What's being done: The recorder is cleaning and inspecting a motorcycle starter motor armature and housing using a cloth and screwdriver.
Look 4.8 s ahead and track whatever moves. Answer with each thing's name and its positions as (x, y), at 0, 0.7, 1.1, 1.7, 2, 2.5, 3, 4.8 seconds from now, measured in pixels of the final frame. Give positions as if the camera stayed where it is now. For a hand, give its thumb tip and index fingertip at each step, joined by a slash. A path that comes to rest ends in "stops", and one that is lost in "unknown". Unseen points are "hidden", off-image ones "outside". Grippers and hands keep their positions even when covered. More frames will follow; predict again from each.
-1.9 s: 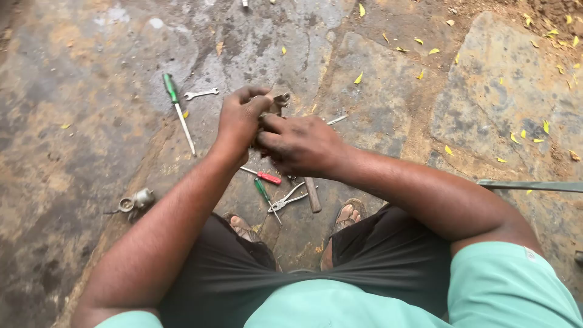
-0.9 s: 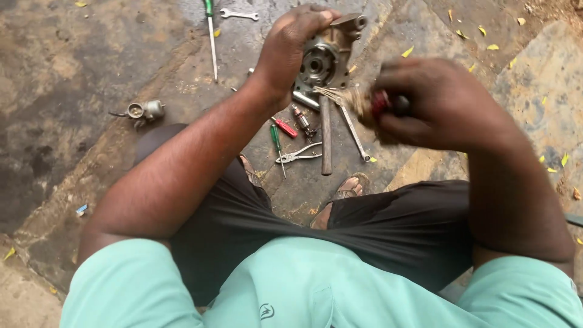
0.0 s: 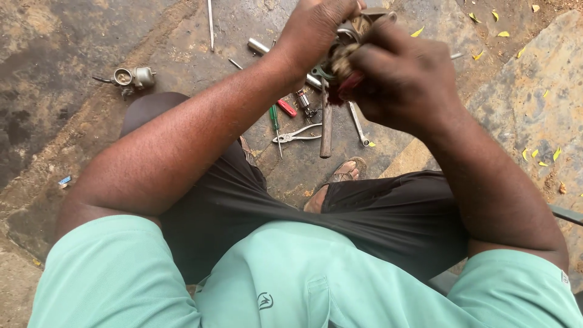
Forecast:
metal starter motor housing: (344, 41) (328, 31) (307, 55) (323, 52) (316, 51) (323, 60) (317, 43) (332, 22)
beige and maroon cleaning rag: (344, 66) (333, 54) (328, 56) (371, 63) (344, 61) (347, 74) hidden (380, 42)
left hand: (353, 7)/(356, 23) outside/(337, 24) (320, 12)/(332, 32) (321, 14)/(326, 31) (298, 25)/(306, 38) (266, 76)/(275, 81) (267, 87)/(276, 88) (332, 10)/(324, 13)
right hand: (344, 76)/(359, 63) (322, 76)/(333, 41) (316, 79)/(330, 52) (387, 66)/(373, 67) (353, 58)/(351, 49) (338, 76)/(356, 57) unknown

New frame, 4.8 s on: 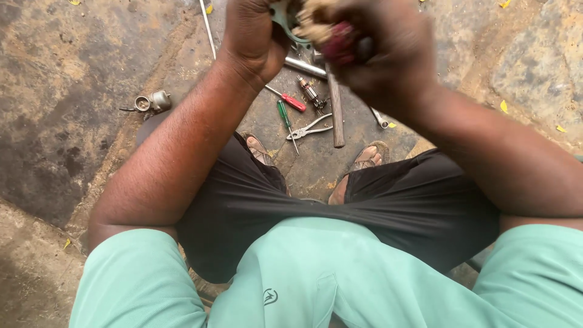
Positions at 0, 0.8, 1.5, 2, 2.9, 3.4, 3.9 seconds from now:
metal starter motor housing: (291, 20) (289, 35) (295, 40) (288, 41) hidden hidden hidden
beige and maroon cleaning rag: (328, 32) (318, 34) (307, 52) (308, 36) (353, 63) (313, 75) (300, 63)
left hand: (287, 8)/(283, 12) outside outside/(288, 4) outside/(284, 9) unknown
right hand: (320, 45)/(333, 24) (319, 42)/(330, 21) (301, 48)/(306, 21) (305, 57)/(294, 39) (356, 64)/(344, 49) (312, 45)/(298, 24) (305, 59)/(298, 26)

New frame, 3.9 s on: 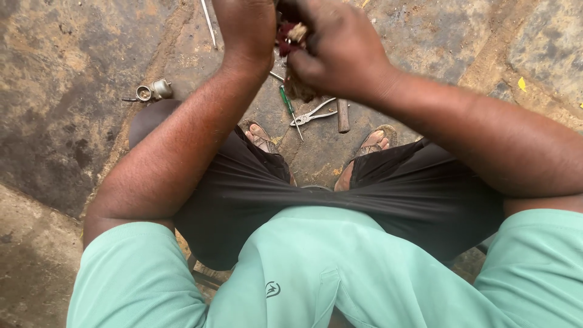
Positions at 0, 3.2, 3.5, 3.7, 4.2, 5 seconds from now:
metal starter motor housing: hidden hidden (295, 5) outside outside (299, 10)
beige and maroon cleaning rag: (293, 50) (305, 38) (301, 44) (297, 44) (336, 26) (328, 52)
right hand: (299, 45)/(288, 10) (307, 38)/(295, 8) (298, 49)/(289, 26) (299, 52)/(292, 25) (316, 19)/outside (327, 17)/(317, 13)

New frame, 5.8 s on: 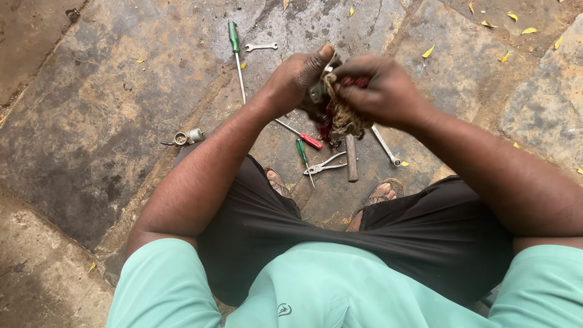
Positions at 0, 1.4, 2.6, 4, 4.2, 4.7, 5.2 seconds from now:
metal starter motor housing: (320, 87) (322, 84) (333, 61) (313, 41) (310, 35) (326, 59) (325, 65)
beige and maroon cleaning rag: (343, 108) (350, 95) (344, 100) (381, 69) (393, 53) (373, 72) (378, 72)
black-handled screwdriver: hidden hidden (365, 134) (393, 111) (402, 96) (412, 100) (415, 99)
left hand: (323, 53)/(327, 79) (332, 69)/(324, 89) (352, 96)/(327, 40) (329, 63)/(310, 12) (307, 52)/(306, 11) (310, 84)/(341, 36) (307, 86)/(342, 42)
right hand: (339, 89)/(331, 82) (340, 78)/(341, 76) (345, 68)/(339, 66) (389, 23)/(384, 33) (403, 10)/(401, 12) (367, 51)/(363, 39) (367, 56)/(364, 43)

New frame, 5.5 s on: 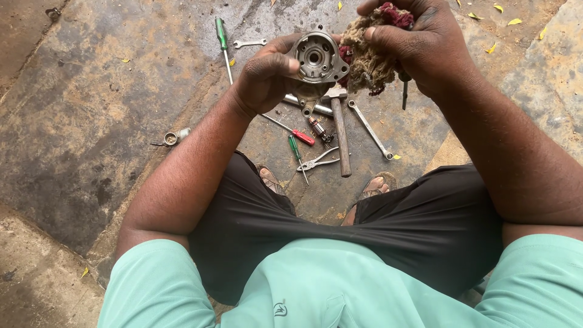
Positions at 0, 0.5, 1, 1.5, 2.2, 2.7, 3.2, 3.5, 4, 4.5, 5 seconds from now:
metal starter motor housing: (315, 60) (305, 64) (314, 65) (322, 60) (324, 53) (324, 58) (325, 63) (320, 67) (323, 78) (330, 78) (309, 72)
beige and maroon cleaning rag: (372, 53) (366, 62) (332, 74) (337, 81) (339, 82) (332, 72) (350, 66) (342, 66) (341, 65) (347, 58) (329, 71)
black-handled screwdriver: (405, 87) (396, 93) hidden hidden hidden hidden (380, 112) (367, 114) hidden hidden hidden
left hand: (295, 67)/(334, 40) (280, 28)/(323, 47) (307, 37)/(322, 57) (316, 45)/(321, 57) (318, 46)/(317, 41) (313, 43)/(329, 55) (338, 54)/(333, 43) (333, 52)/(326, 56) (327, 45)/(326, 57) (346, 68)/(321, 56) (312, 36)/(305, 43)
right hand: (370, 35)/(366, 15) (376, 21)/(384, 23) (318, 77)/(324, 62) (326, 70)/(345, 73) (329, 62)/(343, 68) (331, 52)/(340, 44) (342, 44)/(349, 35) (334, 50)/(339, 45) (329, 53)/(336, 46) (342, 53)/(346, 51) (331, 68)/(332, 63)

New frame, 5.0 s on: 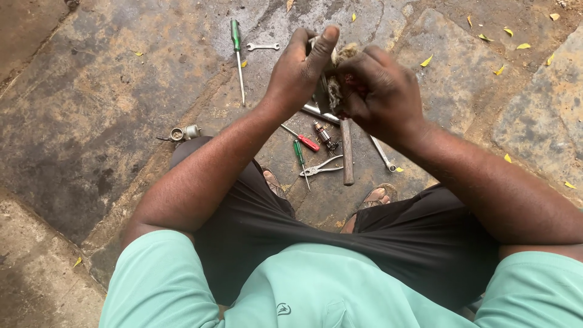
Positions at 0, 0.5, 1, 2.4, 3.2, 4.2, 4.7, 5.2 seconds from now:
metal starter motor housing: (322, 77) (329, 74) (328, 66) (319, 59) (319, 103) (322, 84) (326, 78) (326, 80)
beige and maroon cleaning rag: (343, 77) (353, 85) (350, 89) (342, 89) (346, 91) (337, 105) (350, 90) (357, 85)
black-handled screwdriver: hidden hidden (383, 126) hidden hidden hidden (360, 138) hidden
left hand: (328, 43)/(318, 50) (344, 59)/(323, 52) (342, 57)/(322, 50) (338, 56)/(315, 46) (337, 51)/(340, 84) (325, 45)/(316, 51) (331, 49)/(318, 27) (332, 50)/(319, 34)
right hand: (344, 75)/(345, 70) (346, 70)/(352, 61) (348, 61)/(346, 60) (341, 69)/(345, 67) (342, 91)/(346, 77) (338, 77)/(344, 78) stops

